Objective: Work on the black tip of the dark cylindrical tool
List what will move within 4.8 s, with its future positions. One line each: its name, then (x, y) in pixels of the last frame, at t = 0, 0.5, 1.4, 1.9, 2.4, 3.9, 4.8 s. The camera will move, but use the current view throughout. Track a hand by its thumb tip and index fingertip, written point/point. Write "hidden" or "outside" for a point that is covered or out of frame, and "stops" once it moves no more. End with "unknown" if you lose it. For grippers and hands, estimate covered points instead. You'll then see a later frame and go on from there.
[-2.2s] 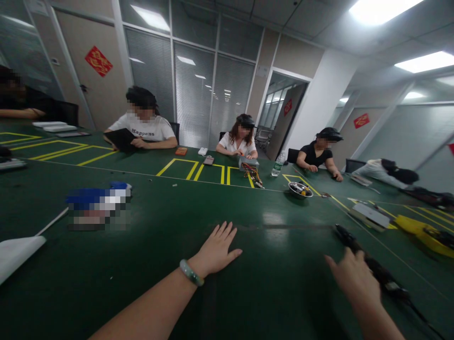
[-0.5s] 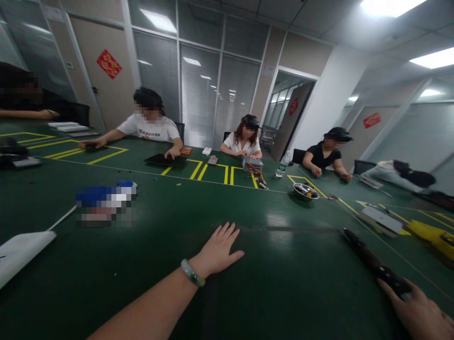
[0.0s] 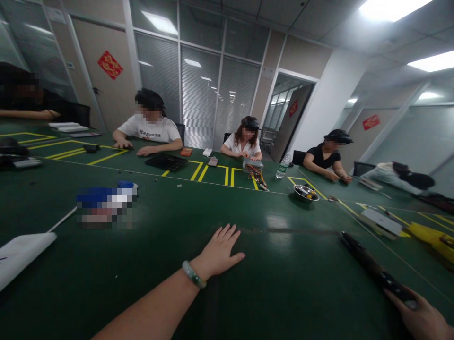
dark cylindrical electric screwdriver: hidden hidden (208, 230) (207, 233) (203, 240) (206, 237) (206, 239)
left hand: (245, 256)/(242, 232) (246, 257)/(242, 228) (233, 243)/(239, 218) (237, 241)/(238, 226) (234, 252)/(238, 234) (240, 246)/(243, 243) (238, 246)/(240, 245)

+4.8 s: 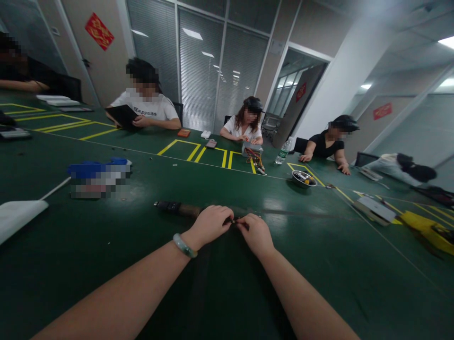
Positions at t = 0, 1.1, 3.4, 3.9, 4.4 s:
dark cylindrical electric screwdriver: (196, 212) (193, 211) (361, 246) stops
left hand: (230, 222)/(231, 221) (230, 222)/(231, 222) (233, 233)/(236, 213) (226, 235)/(238, 215) (227, 238)/(238, 217)
right hand: (241, 224)/(238, 224) (238, 221)/(233, 214) (300, 233)/(303, 222) (204, 232)/(198, 217) (203, 251)/(201, 218)

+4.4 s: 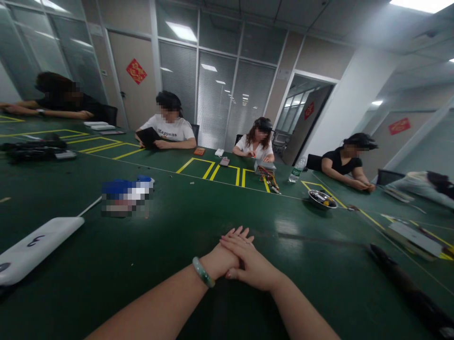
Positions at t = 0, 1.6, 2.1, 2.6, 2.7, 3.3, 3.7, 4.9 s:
dark cylindrical electric screwdriver: (407, 287) hidden hidden (341, 265) (311, 257) (220, 239) (221, 236) (227, 237)
left hand: (244, 265)/(256, 241) (254, 255)/(256, 237) (254, 253)/(256, 236) (255, 252)/(254, 228) (256, 250)/(253, 224) (243, 233)/(248, 219) (249, 250)/(253, 238) (252, 250)/(254, 247)

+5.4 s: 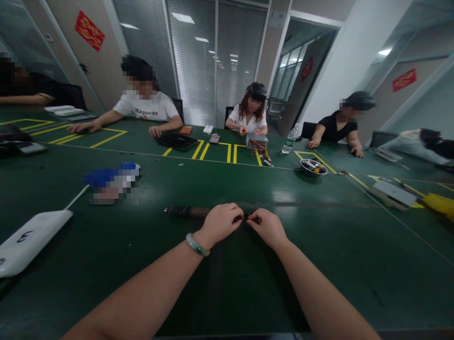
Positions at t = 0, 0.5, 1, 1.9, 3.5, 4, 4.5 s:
dark cylindrical electric screwdriver: (205, 212) (205, 213) (205, 213) (199, 213) (375, 239) stops
left hand: (241, 220)/(242, 219) (241, 220)/(241, 219) (241, 220)/(241, 219) (239, 220)/(240, 218) (239, 222)/(237, 205) (241, 225)/(240, 204) (251, 224)/(239, 201)

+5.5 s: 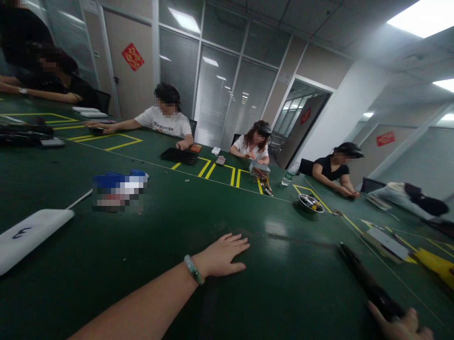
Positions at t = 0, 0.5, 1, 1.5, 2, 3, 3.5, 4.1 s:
dark cylindrical electric screwdriver: hidden hidden (296, 253) (206, 238) (207, 237) (214, 236) stops
left hand: (245, 269)/(253, 246) (247, 270)/(253, 246) (250, 251)/(254, 227) (242, 237)/(246, 224) (241, 248)/(244, 238) (240, 245)/(244, 243) stops

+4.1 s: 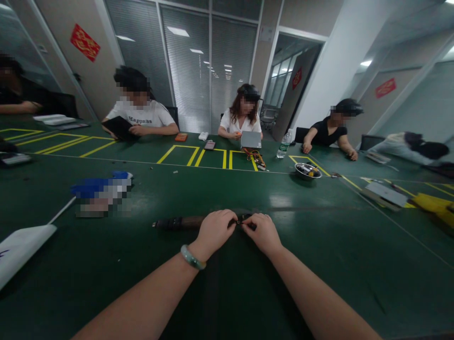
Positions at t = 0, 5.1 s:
dark cylindrical electric screwdriver: (194, 223) (364, 231)
left hand: (234, 224)/(237, 221) (241, 236)/(239, 215)

